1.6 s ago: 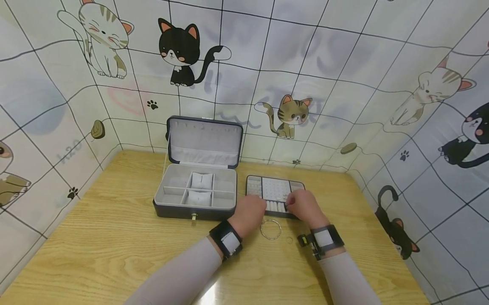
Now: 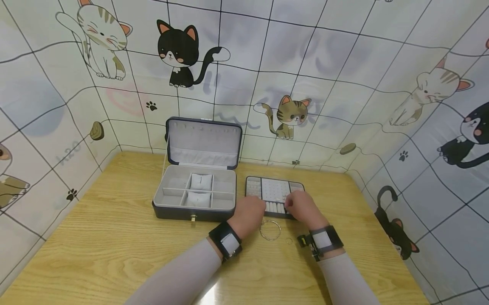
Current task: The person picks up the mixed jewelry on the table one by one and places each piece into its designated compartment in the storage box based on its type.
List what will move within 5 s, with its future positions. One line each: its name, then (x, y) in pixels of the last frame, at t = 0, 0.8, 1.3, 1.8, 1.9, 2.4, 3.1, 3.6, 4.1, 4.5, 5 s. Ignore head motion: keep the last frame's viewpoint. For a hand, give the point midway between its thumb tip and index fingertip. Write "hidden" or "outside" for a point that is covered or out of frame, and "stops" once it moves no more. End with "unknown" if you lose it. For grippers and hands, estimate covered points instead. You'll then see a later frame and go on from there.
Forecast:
right hand: (290, 209) (290, 209) (290, 207) (294, 210) (295, 211) (294, 220) (291, 233) (292, 235) (293, 231) (286, 239) (288, 238)

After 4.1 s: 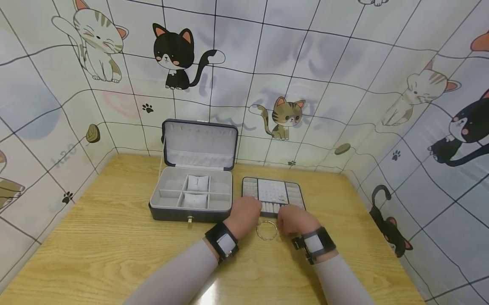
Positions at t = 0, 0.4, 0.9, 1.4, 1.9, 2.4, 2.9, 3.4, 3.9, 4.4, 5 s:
right hand: (290, 231) (283, 238) (284, 237) (287, 234) (286, 234) (288, 229) (289, 226) (288, 224) (287, 219) (290, 209) (291, 207)

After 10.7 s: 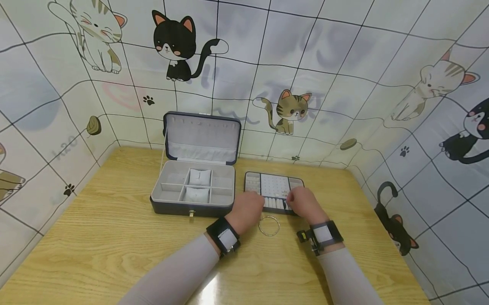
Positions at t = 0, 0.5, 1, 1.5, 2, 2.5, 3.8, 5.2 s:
right hand: (291, 204) (291, 204) (292, 204) (292, 203) (291, 202) (291, 203) (280, 212) (281, 219)

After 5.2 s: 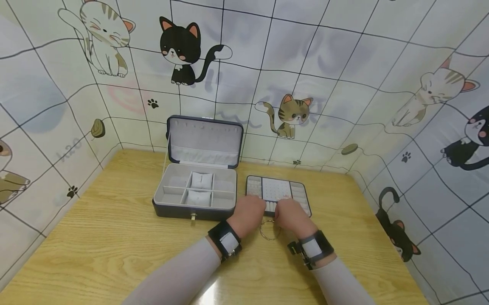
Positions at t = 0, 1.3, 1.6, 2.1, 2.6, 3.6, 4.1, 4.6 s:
thin gold bangle: (270, 230) (270, 232) (270, 232) (269, 233) (269, 234) (272, 232) (272, 226) (275, 218)
right hand: (282, 223) (281, 220) (280, 220) (279, 221) (279, 225) (281, 223) (283, 219) (286, 211)

